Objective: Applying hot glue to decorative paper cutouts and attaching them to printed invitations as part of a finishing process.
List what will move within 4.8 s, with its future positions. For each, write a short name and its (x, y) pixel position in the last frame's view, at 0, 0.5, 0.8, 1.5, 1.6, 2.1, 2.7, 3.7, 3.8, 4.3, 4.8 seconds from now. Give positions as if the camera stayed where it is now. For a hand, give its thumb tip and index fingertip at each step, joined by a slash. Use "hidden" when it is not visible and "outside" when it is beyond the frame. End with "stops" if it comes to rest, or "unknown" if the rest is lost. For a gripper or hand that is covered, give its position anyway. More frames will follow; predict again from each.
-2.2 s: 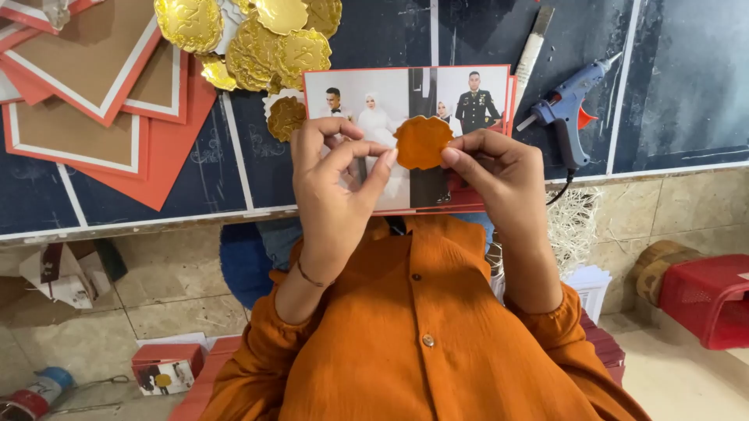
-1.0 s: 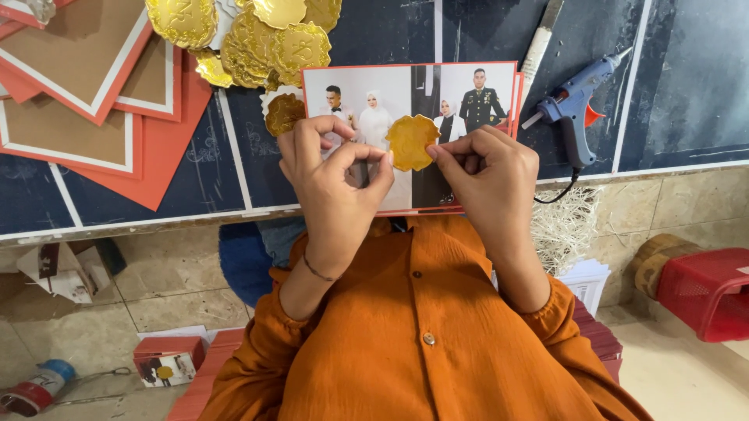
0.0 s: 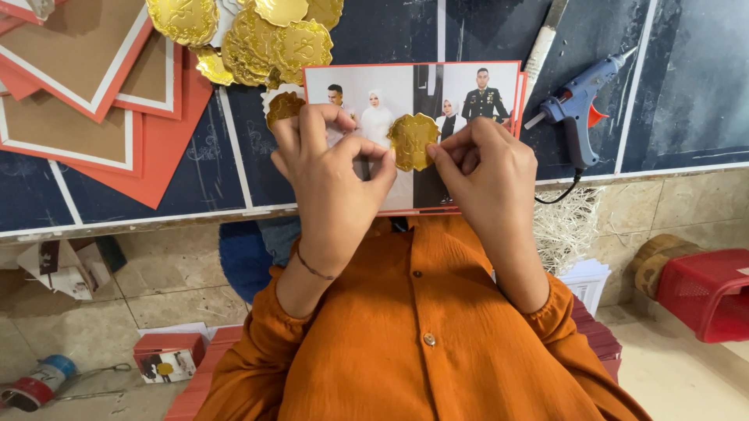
red-bordered photo invitation: (413, 137) (413, 137) (413, 137) (420, 141) (422, 138) (455, 130) (456, 114) (453, 116) (454, 115) (534, 8) hidden
gold scalloped paper seal: (413, 141) (412, 143) (415, 141) (420, 139) (422, 137) (459, 129) (461, 114) (455, 115) (459, 113) (537, 12) hidden
gold scalloped paper seal: hidden hidden hidden hidden hidden (115, 15) (195, 90) (211, 106) stops
gold scalloped paper seal: hidden hidden hidden hidden hidden hidden hidden hidden hidden outside (234, 65)
gold scalloped paper seal: hidden hidden hidden hidden hidden hidden hidden hidden hidden outside (238, 63)
left hand: (385, 148)/(375, 163) (404, 121)/(379, 95) (528, 157)/(546, 49) outside outside (89, 26)/(102, 36) (146, 97)/(159, 83) unknown
right hand: (434, 149)/(453, 159) (450, 145)/(427, 125) (551, 128)/(550, 113) (498, 145)/(519, 142) (504, 142)/(514, 144) (555, 135)/(551, 116) (550, 106)/(549, 89) (524, 127)/(535, 123) (530, 129)/(534, 128) (631, 44)/(622, 60) (565, 21)/outside

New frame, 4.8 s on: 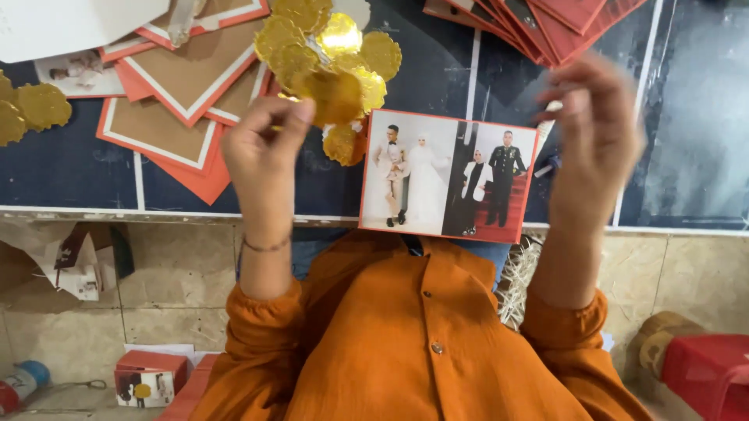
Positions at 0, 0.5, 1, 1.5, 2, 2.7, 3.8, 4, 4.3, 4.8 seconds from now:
blue hot glue gun: (584, 151) (584, 151) (584, 151) (584, 151) (584, 151) (541, 224) (536, 211) (529, 218) (538, 226) (587, 156)
gold scalloped paper seal: (328, 96) (473, 190) (464, 176) (336, 140) (430, 152) (457, 170) (448, 170) (444, 166) (437, 159) (449, 158)
gold scalloped paper seal: (328, 96) (474, 190) (475, 196) (409, 61) (396, 27) hidden hidden hidden hidden hidden
left hand: (308, 104)/(310, 116) (457, 195)/(449, 170) (452, 191)/(457, 195) (315, 153)/(300, 136) (412, 160)/(405, 159) (446, 180)/(432, 183) (433, 183)/(422, 181) (427, 179)/(417, 177) (422, 172)/(411, 170) (431, 173)/(424, 171)
right hand: (574, 92)/(574, 70) (484, 190)/(489, 200) (473, 189)/(487, 198) (462, 68)/(457, 69) (574, 185)/(610, 161) (519, 236)/(530, 228) (512, 218)/(532, 230) (505, 226)/(531, 240) (518, 226)/(545, 240) (581, 178)/(629, 154)

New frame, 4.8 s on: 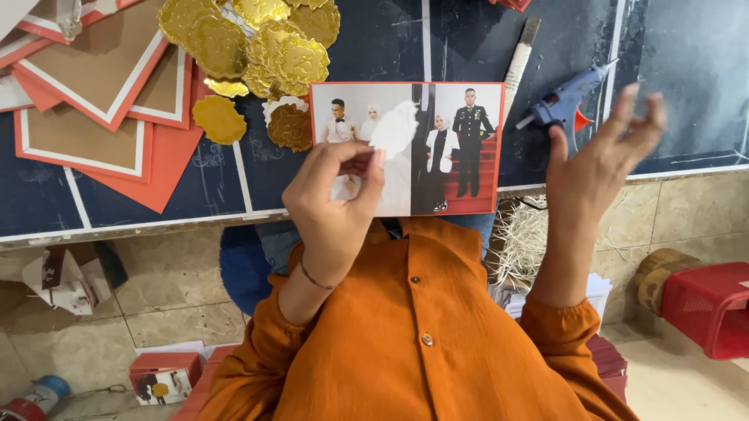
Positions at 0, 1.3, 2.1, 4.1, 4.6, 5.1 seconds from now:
red-bordered photo invitation: (408, 149) (408, 149) (408, 149) (422, 150) (460, 144) hidden
gold scalloped paper seal: (394, 131) (414, 153) (411, 154) (425, 155) (462, 150) hidden
left hand: (378, 151)/(369, 150) (389, 160)/(378, 169) (389, 162)/(377, 172) outside unknown
right hand: (556, 131)/(606, 97) (434, 159)/(445, 134) (430, 161)/(444, 148) (491, 162)/(503, 163) (546, 145)/(541, 147) outside

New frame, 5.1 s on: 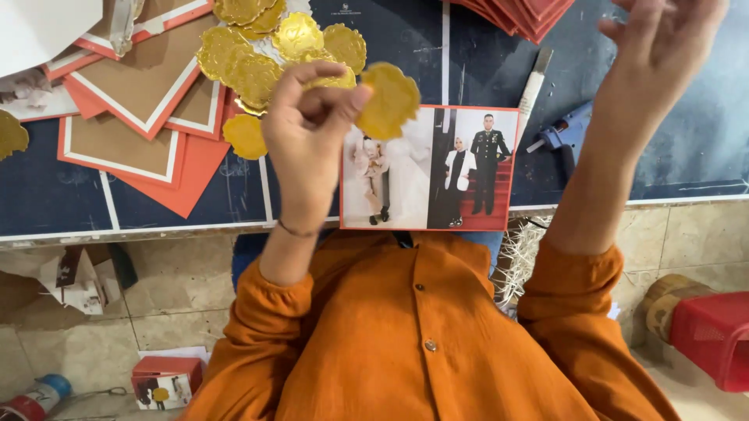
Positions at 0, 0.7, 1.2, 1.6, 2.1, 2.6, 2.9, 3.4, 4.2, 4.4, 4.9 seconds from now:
blue hot glue gun: (566, 130) (566, 130) (591, 133) (528, 226) (513, 222) (520, 231) (512, 216) (513, 225) (567, 125) stops
gold scalloped paper seal: (386, 101) (459, 187) (435, 177) (434, 182) (428, 183) (417, 174) (425, 183) (412, 171) (418, 161) (429, 167) (440, 169)
left hand: (367, 95)/(345, 78) (444, 191)/(431, 180) (421, 172)/(413, 171) (418, 179)/(413, 183) (414, 180)/(409, 185) (400, 173)/(396, 173) (408, 181)/(402, 183) (393, 171)/(390, 169) (406, 175)/(391, 186) (424, 184)/(408, 190) (422, 172)/(410, 174)
right hand: outside (486, 159)/(493, 154) (566, 167)/(587, 144) (503, 235)/(516, 225) (486, 227)/(509, 226) (492, 234)/(517, 232) (486, 221)/(512, 222) (490, 225)/(521, 229) (494, 173)/(503, 161) (436, 187)/(437, 181) (457, 177)/(460, 174)

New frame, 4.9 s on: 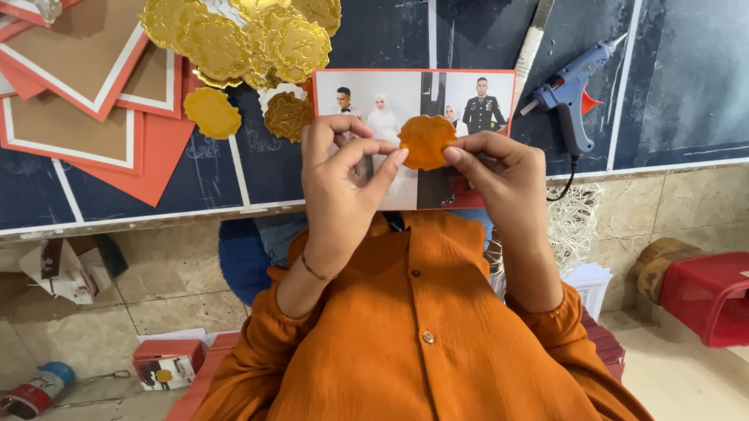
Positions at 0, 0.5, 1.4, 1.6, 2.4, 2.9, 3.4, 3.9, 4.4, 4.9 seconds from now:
red-bordered photo invitation: (415, 140) (415, 140) (415, 140) (415, 140) (415, 140) (415, 140) (415, 140) (443, 145) outside hidden
gold scalloped paper seal: (426, 143) (422, 143) (420, 144) (420, 145) (417, 144) (421, 145) (424, 146) (445, 151) hidden hidden
gold scalloped paper seal: hidden hidden hidden hidden hidden hidden hidden (289, 51) (274, 46) (313, 76)
left hand: (405, 147)/(391, 149) (402, 149)/(385, 159) (402, 154)/(384, 165) (401, 154)/(383, 165) (405, 153)/(381, 169) (501, 113)/(460, 9) (487, 124)/(481, 30) (305, 47)/(274, 21) (258, 22)/(250, 21) (302, 65)/(297, 74)
right hand: (445, 151)/(449, 147) (443, 150)/(449, 151) (439, 154)/(449, 157) (438, 153)/(450, 157) (438, 152)/(456, 162) (495, 128)/(488, 115) (491, 144)/(513, 130) (518, 156)/(519, 165) outside (449, 91)/(437, 78)

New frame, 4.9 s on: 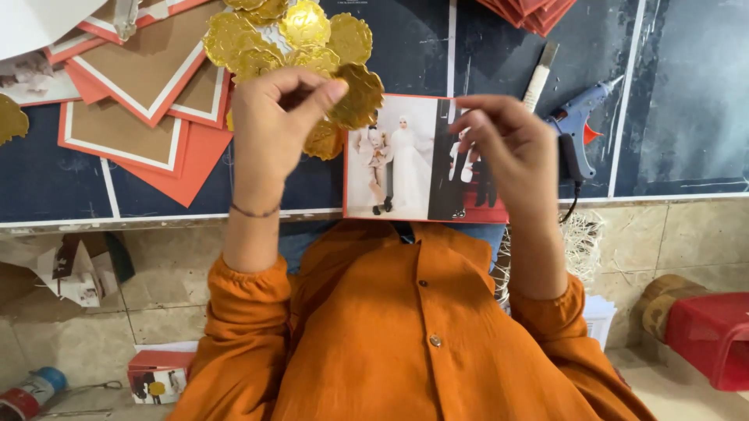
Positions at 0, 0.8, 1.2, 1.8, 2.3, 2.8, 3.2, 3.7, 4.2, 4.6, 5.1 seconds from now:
blue hot glue gun: (570, 119) (570, 119) (570, 119) (619, 168) (515, 205) (508, 207) (511, 210) (508, 201) (574, 147) (570, 123) (570, 123)
gold scalloped paper seal: (352, 96) (451, 166) (456, 157) (445, 159) (441, 162) (430, 154) (423, 151) (423, 153) (419, 145) (422, 139) (437, 145)
left hand: (345, 86)/(338, 94) (434, 160)/(429, 175) (439, 168)/(430, 164) (429, 164)/(418, 171) (427, 168)/(416, 172) (415, 160)/(406, 165) (409, 155)/(398, 163) (408, 162)/(396, 168) (403, 154)/(394, 163) (402, 153)/(402, 150) (434, 170)/(428, 173)
right hand: (471, 114)/(460, 103) (479, 152)/(463, 162) (562, 143)/(602, 115) (584, 179)/(592, 171) (495, 207)/(511, 210) (482, 208)/(510, 215) (489, 207)/(514, 218) (483, 198)/(515, 219) (543, 170)/(576, 170) (559, 148)/(597, 117) (437, 167)/(447, 161)

